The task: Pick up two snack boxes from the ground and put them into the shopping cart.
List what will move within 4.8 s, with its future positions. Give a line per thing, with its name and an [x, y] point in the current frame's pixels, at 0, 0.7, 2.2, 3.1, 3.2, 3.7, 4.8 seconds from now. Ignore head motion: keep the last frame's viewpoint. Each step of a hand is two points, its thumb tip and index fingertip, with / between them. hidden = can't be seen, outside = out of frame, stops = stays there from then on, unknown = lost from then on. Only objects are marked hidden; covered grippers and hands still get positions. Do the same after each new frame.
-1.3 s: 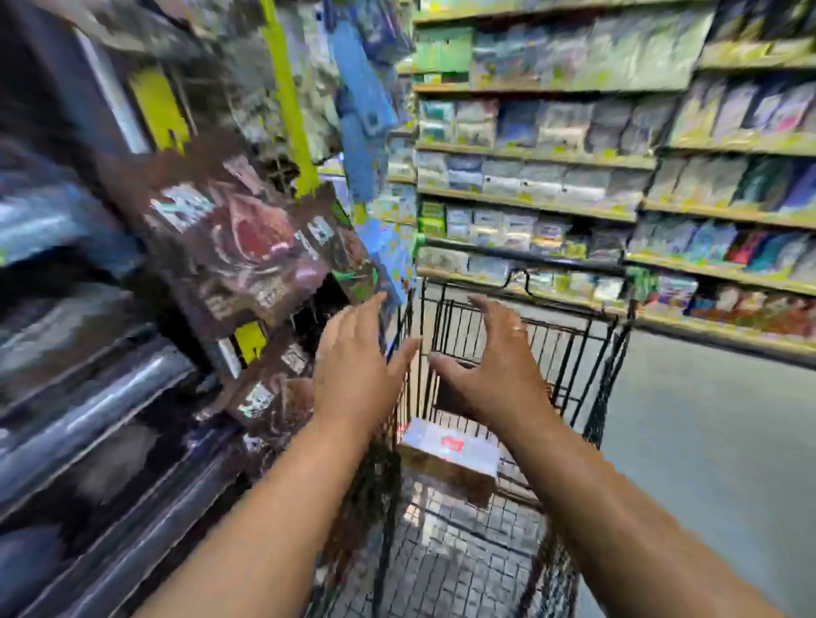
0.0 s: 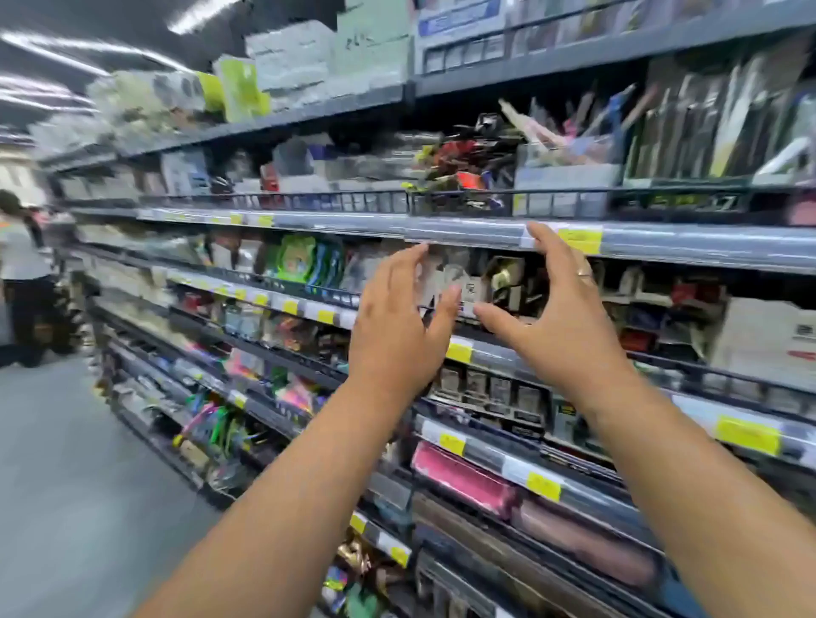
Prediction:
yellow and white snack box: hidden outside outside outside outside outside [275, 395]
left hand: [451, 284]/[423, 244] outside outside outside outside outside [222, 403]/[212, 360]
right hand: [475, 303]/[526, 222] outside/[20, 335] outside outside outside [52, 578]/[72, 584] [296, 411]/[359, 377]

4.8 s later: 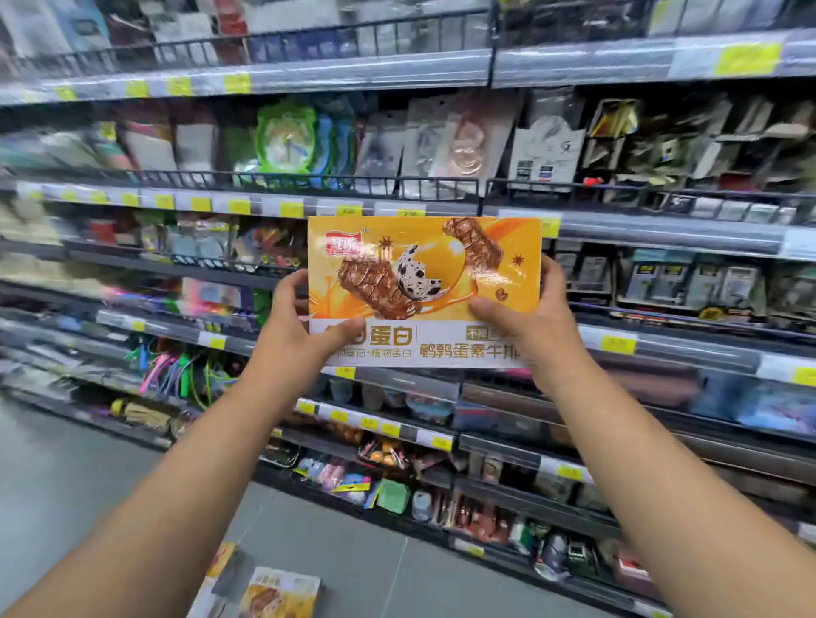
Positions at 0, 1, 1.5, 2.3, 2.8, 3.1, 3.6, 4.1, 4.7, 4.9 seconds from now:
yellow and white snack box: [425, 293] outside outside outside outside outside outside stops
left hand: [361, 314]/[310, 266] outside outside outside outside outside outside unknown
right hand: [469, 305]/[519, 256] outside unknown

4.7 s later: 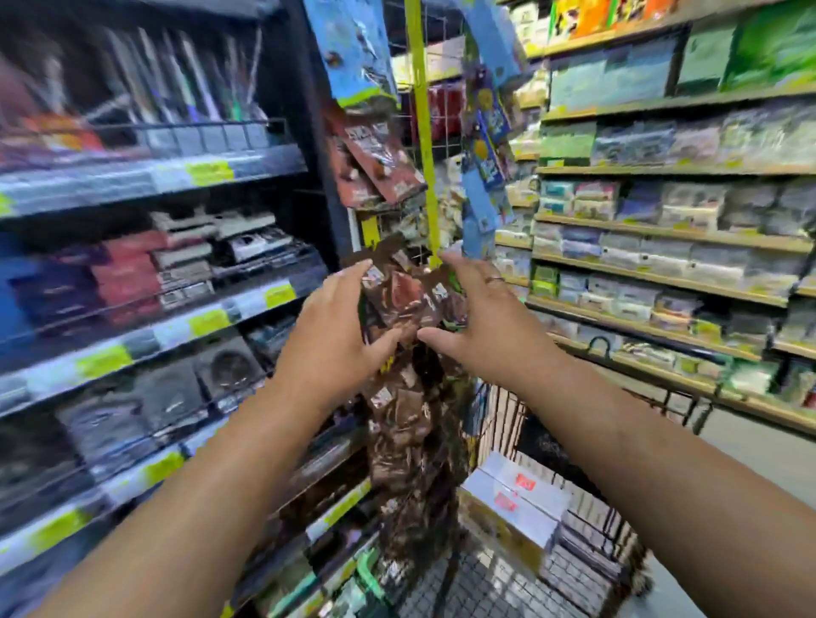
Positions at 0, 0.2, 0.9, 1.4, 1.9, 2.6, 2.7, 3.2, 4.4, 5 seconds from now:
left hand: [391, 330]/[357, 257] [256, 363]/[205, 273] unknown
right hand: [404, 330]/[424, 245] [261, 367]/[276, 258] unknown

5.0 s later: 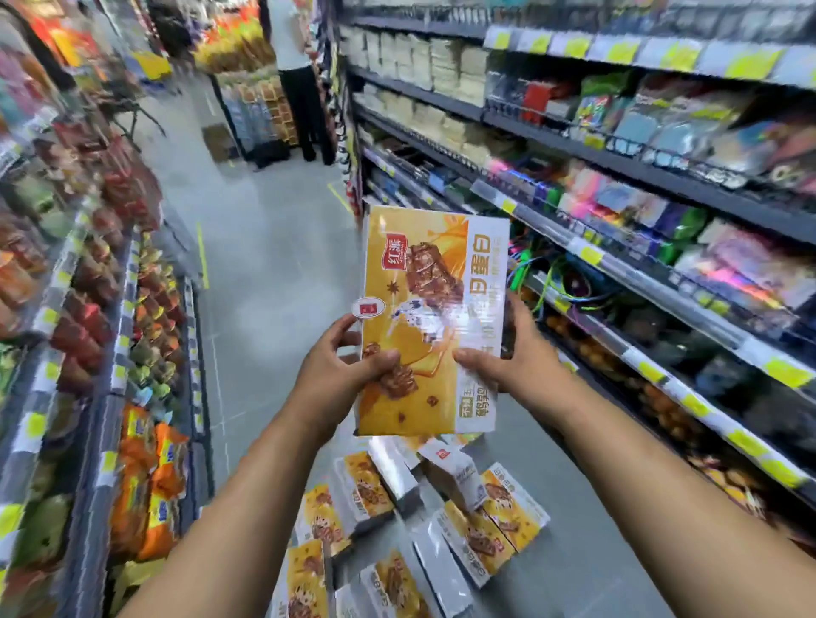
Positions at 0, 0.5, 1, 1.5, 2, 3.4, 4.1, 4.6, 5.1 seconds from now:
yellow and white snack box: [431, 321] outside hidden hidden hidden hidden hidden hidden hidden
left hand: [409, 351]/[378, 309] outside unknown
right hand: [465, 352]/[509, 283] outside unknown

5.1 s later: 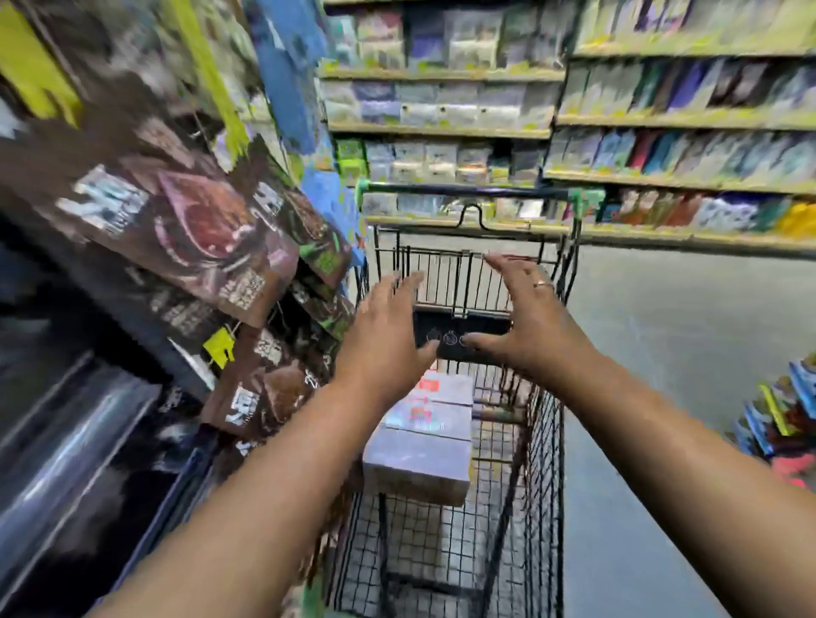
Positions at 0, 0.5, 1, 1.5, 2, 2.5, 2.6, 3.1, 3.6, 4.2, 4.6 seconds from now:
left hand: [436, 338]/[414, 268] [506, 236]/outside unknown
right hand: [466, 338]/[485, 254] [577, 241]/outside unknown

